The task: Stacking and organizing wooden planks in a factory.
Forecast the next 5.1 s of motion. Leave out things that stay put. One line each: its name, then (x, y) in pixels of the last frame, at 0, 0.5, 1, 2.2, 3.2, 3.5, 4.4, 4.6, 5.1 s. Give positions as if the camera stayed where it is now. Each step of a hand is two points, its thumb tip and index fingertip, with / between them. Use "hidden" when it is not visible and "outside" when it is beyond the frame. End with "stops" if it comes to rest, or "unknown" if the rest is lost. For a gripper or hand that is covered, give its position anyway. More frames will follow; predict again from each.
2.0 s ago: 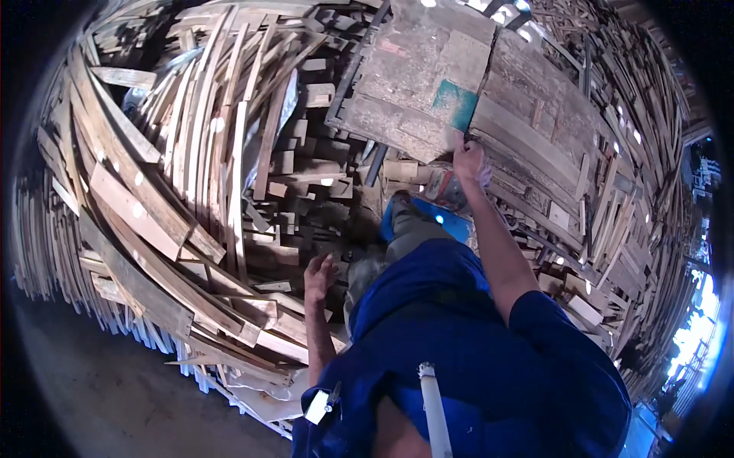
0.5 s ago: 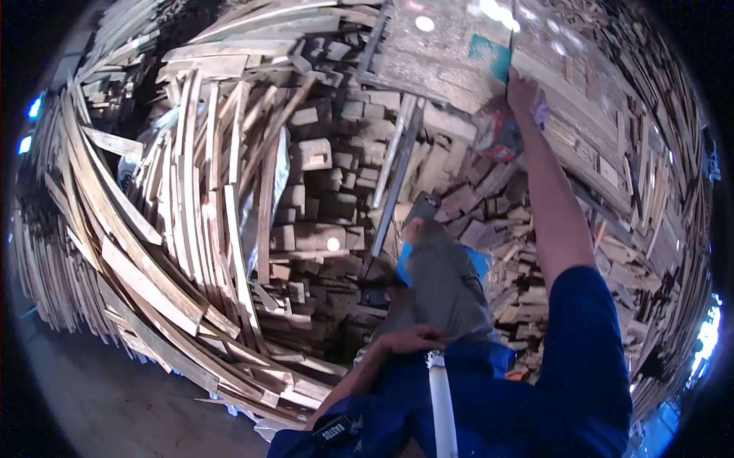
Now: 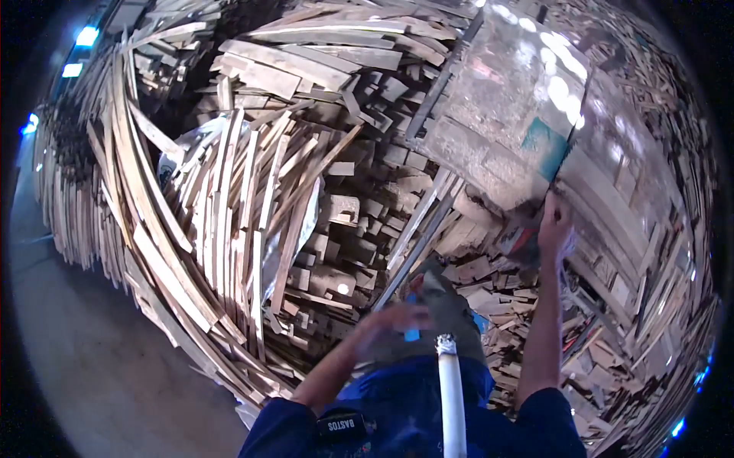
narrow brown wooden slat: hidden hidden hidden hidden hidden hidden (303, 100) (291, 120) (404, 100)
left hand: (426, 330)/(428, 321) (344, 209)/(345, 209) (478, 230)/(476, 223) (456, 199)/(445, 210) (458, 184)/(456, 192) (420, 153)/(425, 168) (301, 125)/(303, 126) (268, 176)/(269, 186) (292, 276)/(315, 266)
right hand: (547, 194)/(553, 201) (533, 214)/(533, 229) (536, 221)/(535, 233) (533, 223)/(532, 239) (544, 220)/(543, 225) (551, 231)/(550, 237) (554, 242)/(549, 256) (550, 228)/(550, 235) (542, 209)/(541, 219)

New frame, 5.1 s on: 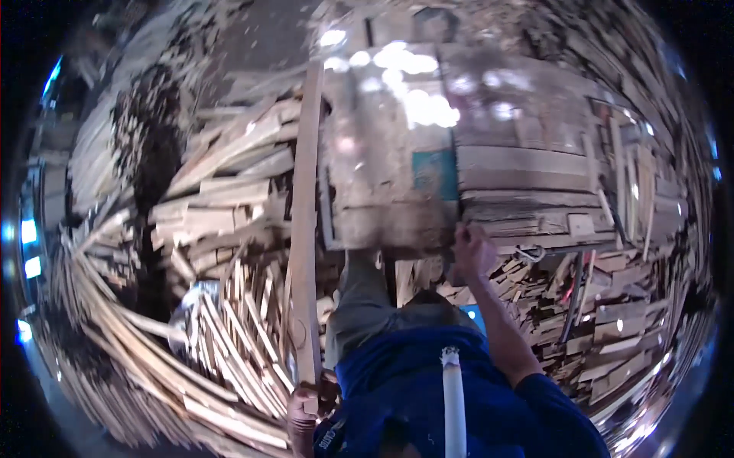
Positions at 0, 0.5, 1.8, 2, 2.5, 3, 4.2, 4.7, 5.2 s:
narrow brown wooden slat: (304, 229) (548, 187) (613, 354) (630, 344) (630, 325) (595, 299) (587, 299) stops
left hand: (312, 396)/(323, 379) (445, 303)/(451, 286) (497, 246)/(494, 232) (496, 246)/(493, 231) (496, 247)/(493, 230) (493, 248)/(491, 232) (470, 266)/(468, 247) (242, 273)/(231, 267) (245, 293)/(232, 289)
right hand: (462, 227)/(467, 232) (511, 218)/(492, 216) (616, 391)/(621, 387) (638, 373)/(644, 369) (635, 344)/(643, 343) (583, 298)/(591, 301) (480, 247)/(480, 240) (473, 257)/(484, 251) (478, 267)/(488, 266)

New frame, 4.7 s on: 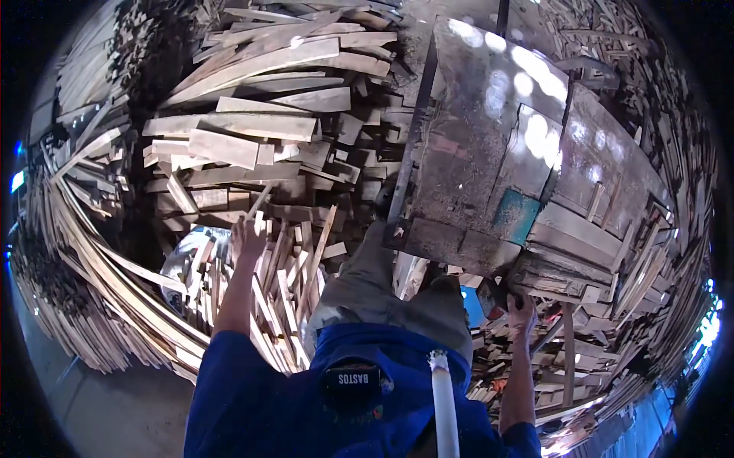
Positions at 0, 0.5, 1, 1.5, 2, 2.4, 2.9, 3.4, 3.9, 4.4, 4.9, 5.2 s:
left hand: (264, 230)/(250, 220) (264, 253)/(246, 242) (222, 228)/(218, 228) (252, 233)/(241, 230) (212, 336)/(207, 329) (230, 312)/(226, 305) (247, 304)/(233, 305) (248, 291)/(233, 301) (250, 289)/(234, 299) (247, 291)/(233, 299) (251, 293)/(236, 297) (250, 302)/(237, 306)
right hand: (512, 296)/(521, 291) (509, 300)/(515, 299) (513, 299)/(519, 302) (521, 302)/(523, 309) (519, 302)/(523, 304) (517, 300)/(520, 305) (518, 295)/(523, 301) (519, 293)/(526, 292) (525, 292)/(531, 293) (522, 303)/(528, 301) (500, 246)/(506, 248) (476, 100)/(482, 87)

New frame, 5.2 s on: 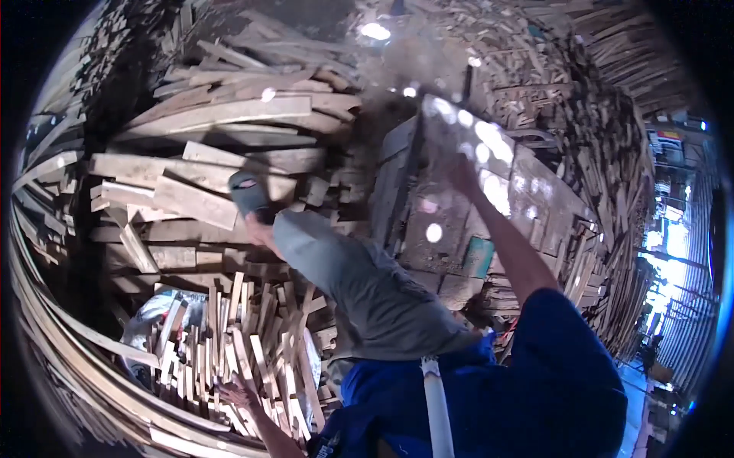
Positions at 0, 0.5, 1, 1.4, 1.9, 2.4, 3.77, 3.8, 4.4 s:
left hand: (234, 371)/(216, 377) (245, 387)/(232, 387) (162, 256)/(154, 253) (199, 167)/(174, 163) (216, 164)/(188, 155) (212, 164)/(185, 155) stops
right hand: (446, 166)/(450, 155) (423, 131)/(436, 114) (429, 133)/(439, 120) (436, 138)/(450, 119) (432, 110)/(450, 97) (437, 111)/(452, 96) (439, 121)/(453, 109) stops

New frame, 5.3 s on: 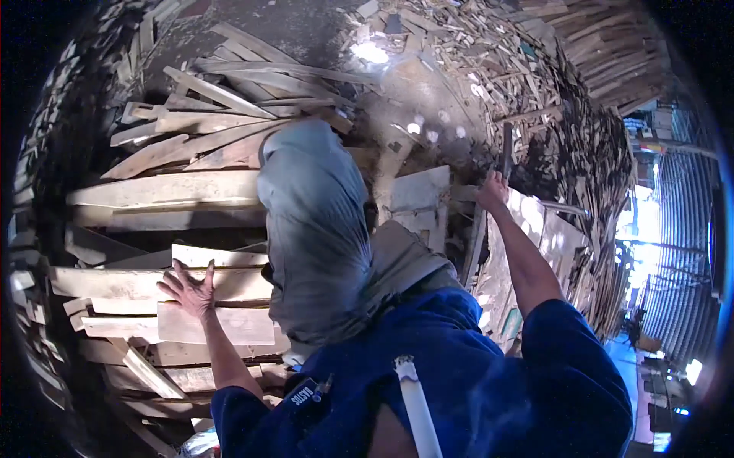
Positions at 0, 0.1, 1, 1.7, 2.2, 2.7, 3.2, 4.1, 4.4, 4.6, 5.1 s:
left hand: (212, 267)/(173, 260) (211, 268)/(173, 261) (194, 245)/(188, 237) (333, 89)/(278, 89) (391, 70)/(384, 64) (326, 50)/(312, 48) (354, 74)/(347, 74) outside outside/(276, 5) (309, 11)/(305, 23) outside
right hand: (474, 191)/(490, 175) (473, 191)/(489, 175) (476, 176)/(483, 173) (486, 130)/(488, 137) (477, 139)/(477, 146) (473, 116)/(472, 123) (488, 94)/(483, 99) outside unknown

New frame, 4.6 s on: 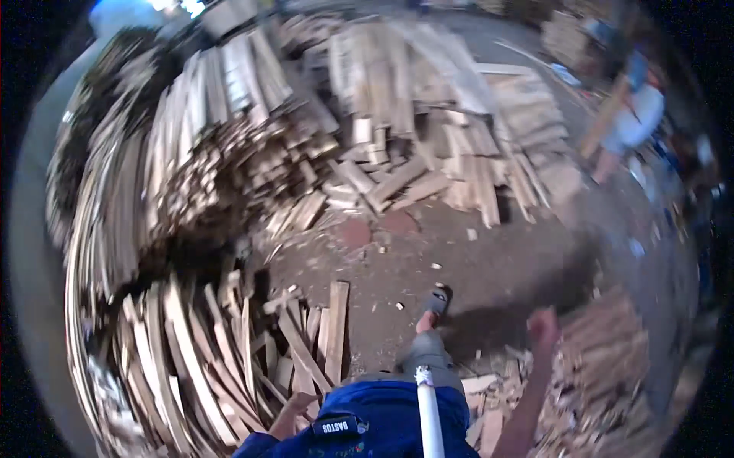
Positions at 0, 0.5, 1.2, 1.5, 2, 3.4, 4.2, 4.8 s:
left hand: (318, 400)/(313, 400) (356, 323)/(352, 327) (354, 340)/(358, 349) (305, 314)/(308, 320) (312, 310)/(314, 317) (189, 224)/(195, 230) (248, 108)/(255, 111) (235, 106)/(230, 102)
right hand: (579, 301)/(569, 289) (520, 271)/(520, 279) (435, 214)/(441, 218) (391, 188)/(399, 192) (280, 125)/(289, 133) (265, 94)/(265, 99) (304, 148)/(306, 155) (319, 131)/(320, 139)

